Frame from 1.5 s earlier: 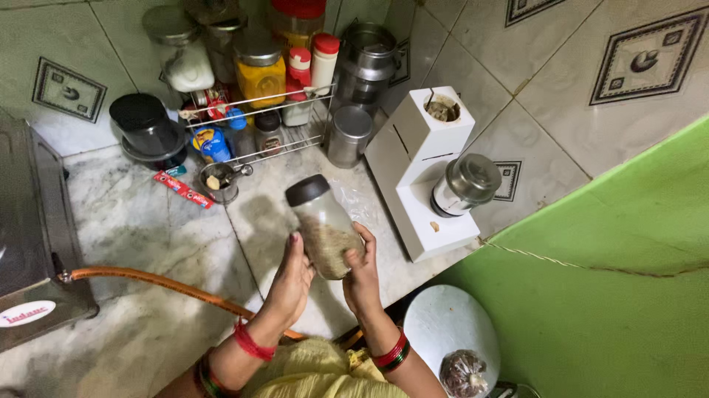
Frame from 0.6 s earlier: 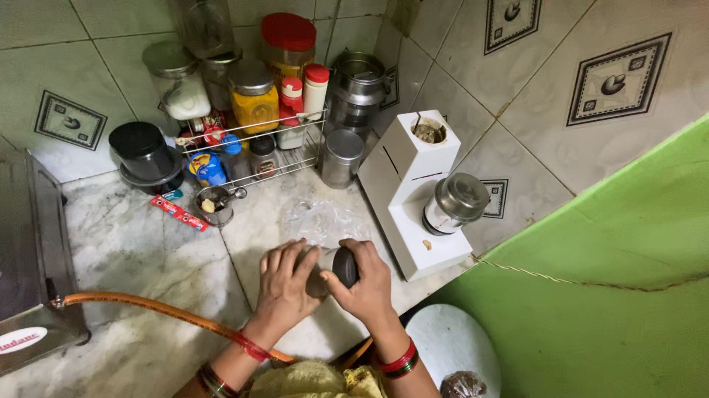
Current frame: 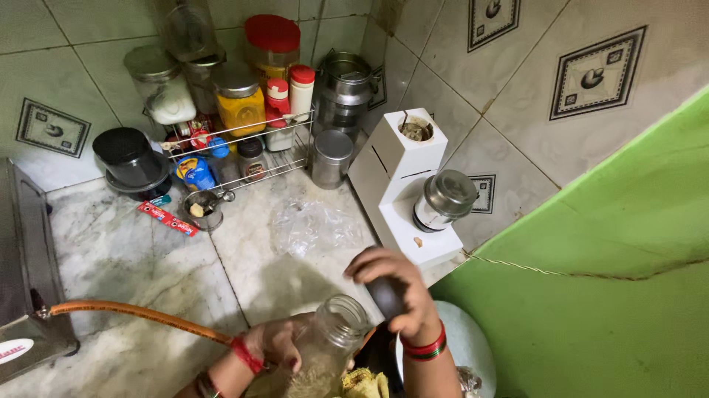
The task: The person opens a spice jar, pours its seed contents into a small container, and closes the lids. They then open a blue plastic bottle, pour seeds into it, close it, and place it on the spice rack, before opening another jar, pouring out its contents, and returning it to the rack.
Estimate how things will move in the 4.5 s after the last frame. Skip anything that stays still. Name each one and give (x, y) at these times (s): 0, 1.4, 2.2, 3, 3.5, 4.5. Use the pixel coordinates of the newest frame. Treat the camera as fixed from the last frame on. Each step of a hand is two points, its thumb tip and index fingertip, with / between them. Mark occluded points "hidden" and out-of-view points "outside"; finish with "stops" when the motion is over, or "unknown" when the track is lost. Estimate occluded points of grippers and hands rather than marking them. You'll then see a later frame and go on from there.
clear glass spice jar of seeds: (325, 348) (292, 309) (305, 282) (321, 279) (324, 286) (322, 293)
black round jar lid: (387, 296) (339, 281) hidden hidden hidden (338, 273)
left hand: (295, 366)/(354, 334) (301, 325)/(282, 278) (319, 289)/(333, 258) (318, 304)/(329, 257) (316, 311)/(330, 262) (322, 319)/(331, 267)
right hand: (392, 327)/(362, 280) (350, 287)/(349, 281) (358, 280)/(347, 272) (378, 273)/(369, 265) (380, 270)/(369, 268) (396, 271)/(375, 271)

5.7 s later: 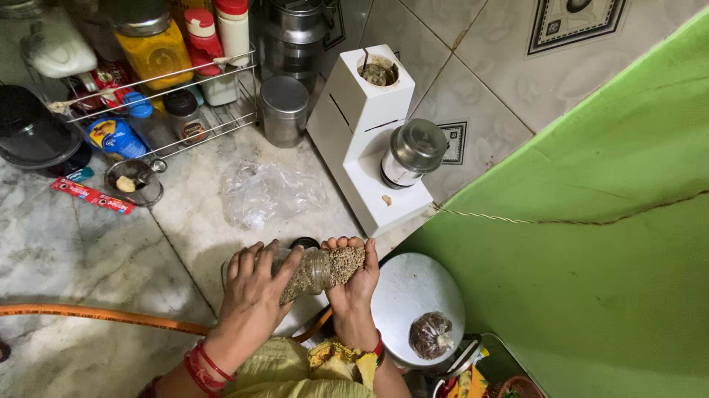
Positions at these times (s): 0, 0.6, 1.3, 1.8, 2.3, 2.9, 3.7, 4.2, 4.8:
clear glass spice jar of seeds: (288, 274) (283, 274) (287, 275) (288, 273) (277, 258) (244, 229) (245, 262) (276, 243) (285, 236)
left hand: (289, 302)/(300, 244) (286, 304)/(291, 244) (294, 304)/(281, 245) (297, 303)/(274, 244) (287, 285)/(260, 236) (275, 250)/(228, 217) (256, 292)/(253, 225) (264, 259)/(270, 219) (292, 241)/(297, 222)
right hand: (373, 239)/(353, 246) (367, 238)/(344, 247) (344, 242)/(312, 251) (335, 235)/(296, 239) (316, 246)/(263, 212) (270, 257)/(279, 209) (256, 280)/(274, 225) (330, 224)/(314, 219) (333, 230)/(322, 223)

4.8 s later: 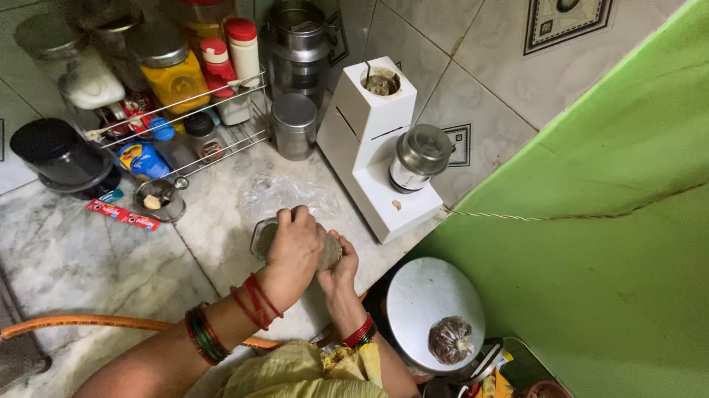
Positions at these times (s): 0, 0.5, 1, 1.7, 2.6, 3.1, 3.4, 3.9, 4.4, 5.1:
clear glass spice jar of seeds: (295, 244) (305, 253) (304, 258) (302, 265) (290, 261) (284, 258) (282, 261) (252, 255) (236, 262) (276, 270)
black round jar lid: (314, 266) (314, 266) (314, 266) (314, 266) (314, 266) (314, 266) (314, 266) (314, 266) (314, 254) (279, 262)
left hand: (302, 248)/(306, 231) (296, 280)/(294, 232) (293, 288)/(292, 237) (289, 294)/(287, 243) (296, 289)/(267, 247) (294, 286)/(264, 249) (293, 287)/(262, 249) (264, 277)/(247, 250) (255, 288)/(225, 261) (281, 296)/(257, 257)
right hand: (343, 238)/(331, 231) (370, 234)/(360, 229) (377, 234)/(364, 233) (379, 232)/(360, 235) (350, 217)/(310, 224) (318, 240)/(286, 202) (288, 279)/(254, 209) (313, 229)/(325, 202) (314, 275)/(322, 234) (300, 282)/(269, 239)

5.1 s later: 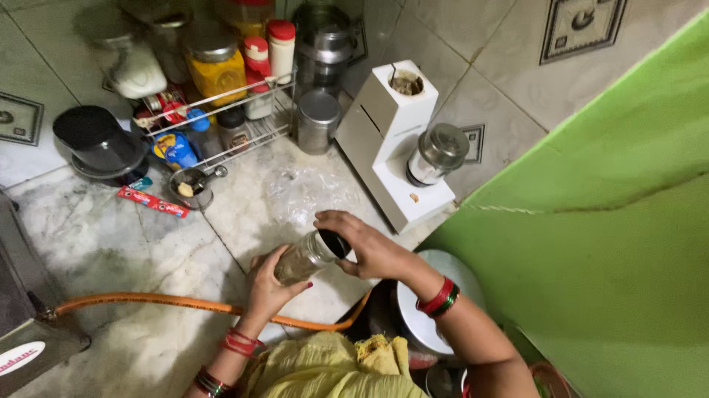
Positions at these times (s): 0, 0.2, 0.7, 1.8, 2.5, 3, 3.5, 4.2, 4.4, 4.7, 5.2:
clear glass spice jar of seeds: (304, 258) (300, 261) (297, 257) (283, 253) (277, 255) stops
black round jar lid: (333, 242) (327, 246) (359, 229) (344, 243) (310, 276) (313, 279) (304, 282) (312, 283) (313, 285) (311, 281) (315, 287)
left hand: (308, 283)/(286, 244) (305, 284)/(288, 246) (301, 283)/(281, 242) (291, 276)/(271, 243) (289, 246)/(328, 254) (298, 261)/(322, 255) (288, 259)/(318, 258) (295, 267)/(317, 262) (293, 263)/(313, 259) (292, 264)/(317, 258) (295, 271)/(317, 259)
right hand: (340, 265)/(316, 223) (332, 276)/(311, 227) (348, 259)/(356, 201) (328, 263)/(347, 235) (310, 305)/(325, 271) (300, 280)/(312, 258) (317, 272)/(325, 253) (305, 275)/(310, 261) (305, 272)/(308, 259) (300, 283)/(308, 259) (313, 272)/(311, 260)

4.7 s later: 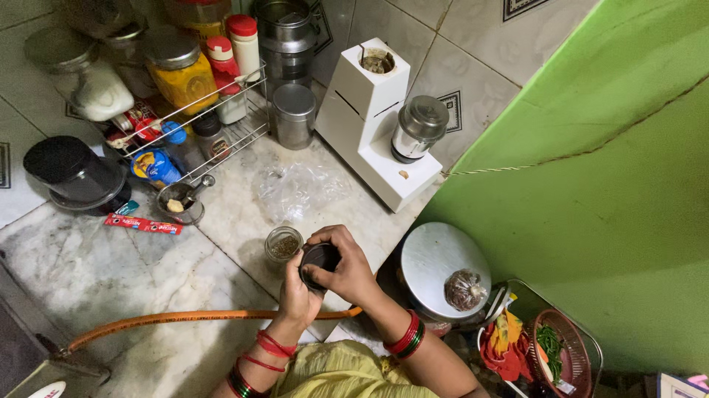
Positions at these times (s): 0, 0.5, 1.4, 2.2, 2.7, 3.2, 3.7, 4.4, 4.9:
clear glass spice jar of seeds: (284, 248) (284, 248) (284, 248) (284, 248) (284, 248) (284, 248) (284, 248) (299, 248) (326, 234)
black round jar lid: (320, 265) (325, 270) (302, 254) (227, 258) (227, 256) (219, 260) (310, 272) (352, 237) (352, 237)
left hand: (297, 253)/(320, 244) (301, 259)/(321, 245) (275, 236)/(310, 229) (228, 265)/(218, 241) (230, 267)/(221, 243) (213, 271)/(204, 253) (290, 269)/(299, 258) (302, 265)/(279, 235) (323, 250)/(302, 203)
right hand: (310, 268)/(314, 243) (320, 256)/(316, 245) (393, 240)/(381, 244) (345, 231)/(373, 204) (316, 244)/(318, 203) (370, 316)/(334, 283) (337, 311)/(334, 247) (311, 270)/(318, 215) (320, 264)/(328, 204)

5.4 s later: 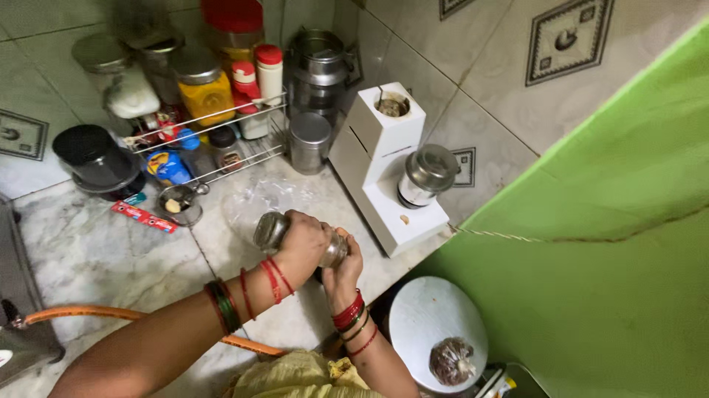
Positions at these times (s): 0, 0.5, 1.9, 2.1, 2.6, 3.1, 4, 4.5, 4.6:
clear glass spice jar of seeds: (300, 240) (324, 246) (321, 267) (322, 270) (313, 271) (310, 271) (307, 294) (320, 236) (321, 237)
left hand: (316, 241)/(315, 225) (328, 244)/(331, 230) (309, 295)/(310, 246) (315, 298)/(309, 249) (325, 297)/(306, 254) (326, 294)/(304, 252) (308, 319)/(309, 245) (298, 244)/(317, 208) (308, 239)/(326, 207)
right hand: (351, 237)/(339, 230) (375, 240)/(369, 237) (389, 243)/(360, 242) (387, 239)/(350, 240) (360, 232)/(318, 229) (351, 253)/(304, 218) (315, 327)/(299, 272) (365, 231)/(349, 221) (364, 234)/(350, 225)

